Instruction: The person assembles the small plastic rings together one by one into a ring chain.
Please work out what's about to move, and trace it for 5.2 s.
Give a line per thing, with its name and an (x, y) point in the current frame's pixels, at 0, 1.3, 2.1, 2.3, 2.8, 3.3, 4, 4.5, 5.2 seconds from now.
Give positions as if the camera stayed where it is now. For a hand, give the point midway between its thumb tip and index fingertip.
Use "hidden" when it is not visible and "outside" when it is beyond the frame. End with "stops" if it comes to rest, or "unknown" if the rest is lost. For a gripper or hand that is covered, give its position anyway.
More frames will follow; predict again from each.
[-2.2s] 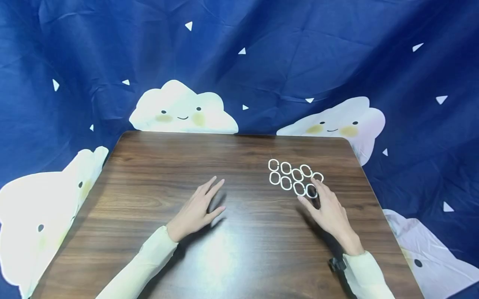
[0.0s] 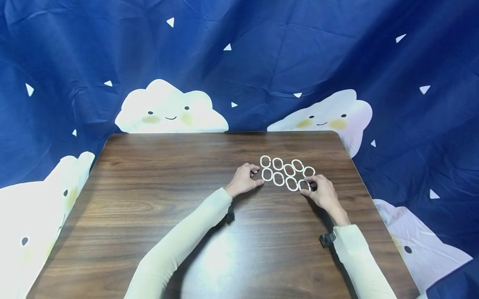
white plastic ring: (267, 174) (267, 175) (263, 176) (262, 178) (262, 180) (262, 181) (257, 186) (254, 188) (248, 196)
white plastic ring: (304, 186) (304, 186) (305, 186) (307, 186) (306, 188) (306, 189) (298, 188) (291, 190) (273, 195)
left hand: (267, 175) (273, 174) (269, 175) (269, 176) (267, 174) (266, 176) (261, 180) (259, 183) (252, 191)
right hand: (308, 185) (308, 185) (307, 183) (310, 184) (314, 181) (315, 181) (308, 181) (303, 185) (284, 191)

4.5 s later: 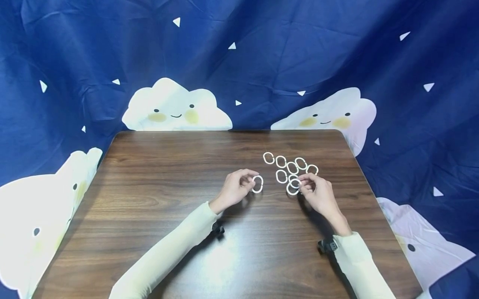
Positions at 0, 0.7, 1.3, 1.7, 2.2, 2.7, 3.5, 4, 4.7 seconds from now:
white plastic ring: (257, 184) (251, 191) (250, 197) (251, 198) (252, 198) (255, 200) (255, 201) (255, 205) (251, 211)
white plastic ring: (293, 187) (276, 192) (267, 194) (264, 195) (261, 194) (259, 194) (259, 196) (258, 195) (256, 200)
left hand: (262, 179) (255, 187) (254, 193) (255, 193) (256, 194) (257, 197) (258, 197) (259, 198) (255, 202)
right hand: (305, 182) (287, 188) (279, 189) (275, 191) (272, 191) (269, 191) (269, 193) (269, 192) (266, 194)

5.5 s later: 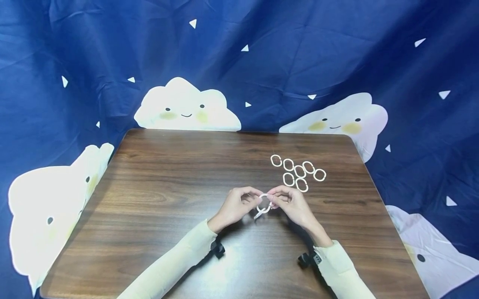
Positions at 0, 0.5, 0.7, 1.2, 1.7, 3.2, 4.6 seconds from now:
white plastic ring: (260, 213) (260, 214) (260, 211) (258, 209) (255, 208) (254, 204) (250, 204)
white plastic ring: (263, 203) (263, 202) (262, 201) (259, 198) (257, 196) (255, 193) (250, 193)
white plastic ring: (302, 185) (302, 185) (302, 185) (302, 185) (302, 185) (301, 184) (292, 198)
left hand: (267, 198) (266, 198) (265, 197) (263, 194) (259, 193) (257, 189) (252, 190)
right hand: (273, 196) (278, 194) (284, 191) (296, 184) (304, 180) (305, 181) (300, 190)

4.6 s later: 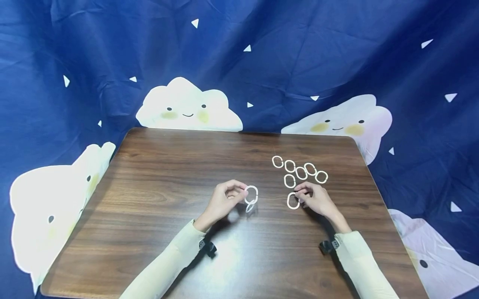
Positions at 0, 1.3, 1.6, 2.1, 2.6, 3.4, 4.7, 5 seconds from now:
white plastic ring: (250, 206) (250, 208) (251, 211) (252, 212) (257, 213) (260, 216) (255, 219) (255, 221)
white plastic ring: (251, 194) (251, 198) (251, 200) (253, 201) (256, 203) (260, 206) (260, 210) (258, 213)
white plastic ring: (293, 200) (275, 200) (273, 199) (268, 200) (268, 199) (265, 200) stops
left hand: (253, 191) (252, 195) (253, 196) (254, 198) (258, 199) (262, 203) stops
right hand: (301, 192) (286, 195) (284, 195) (280, 195) (278, 195) (275, 196) (270, 197) (272, 194)

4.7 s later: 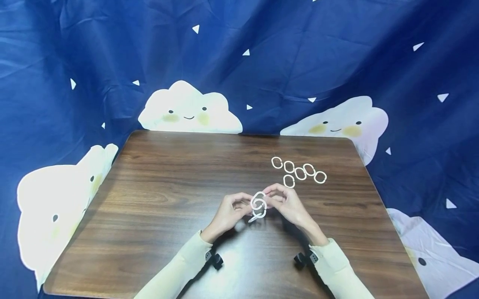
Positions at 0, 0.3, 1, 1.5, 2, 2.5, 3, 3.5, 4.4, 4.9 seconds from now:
white plastic ring: (254, 218) (254, 220) (250, 226) (251, 229) (256, 221) (255, 218) stops
white plastic ring: (259, 208) (258, 212) (252, 219) (253, 223) (254, 218) (252, 214) (247, 211) stops
white plastic ring: (259, 200) (260, 198) (256, 209) (256, 213) (256, 209) (253, 205) (248, 200) stops
left hand: (261, 204) (260, 205) (258, 213) (258, 205) (260, 203) (256, 200) (251, 195) (247, 194) stops
right hand: (269, 196) (271, 193) (266, 202) (266, 205) (265, 202) (271, 197) (285, 188) (294, 184) (293, 178) (291, 181)

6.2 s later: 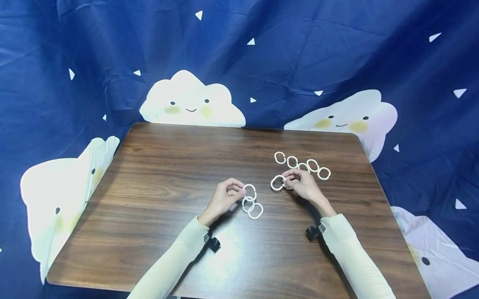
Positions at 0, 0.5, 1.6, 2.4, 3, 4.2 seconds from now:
white plastic ring: (278, 183) (268, 182) (258, 187) (254, 189) stops
right hand: (289, 179) (280, 178) (270, 183) (264, 186) (263, 182) (263, 181)

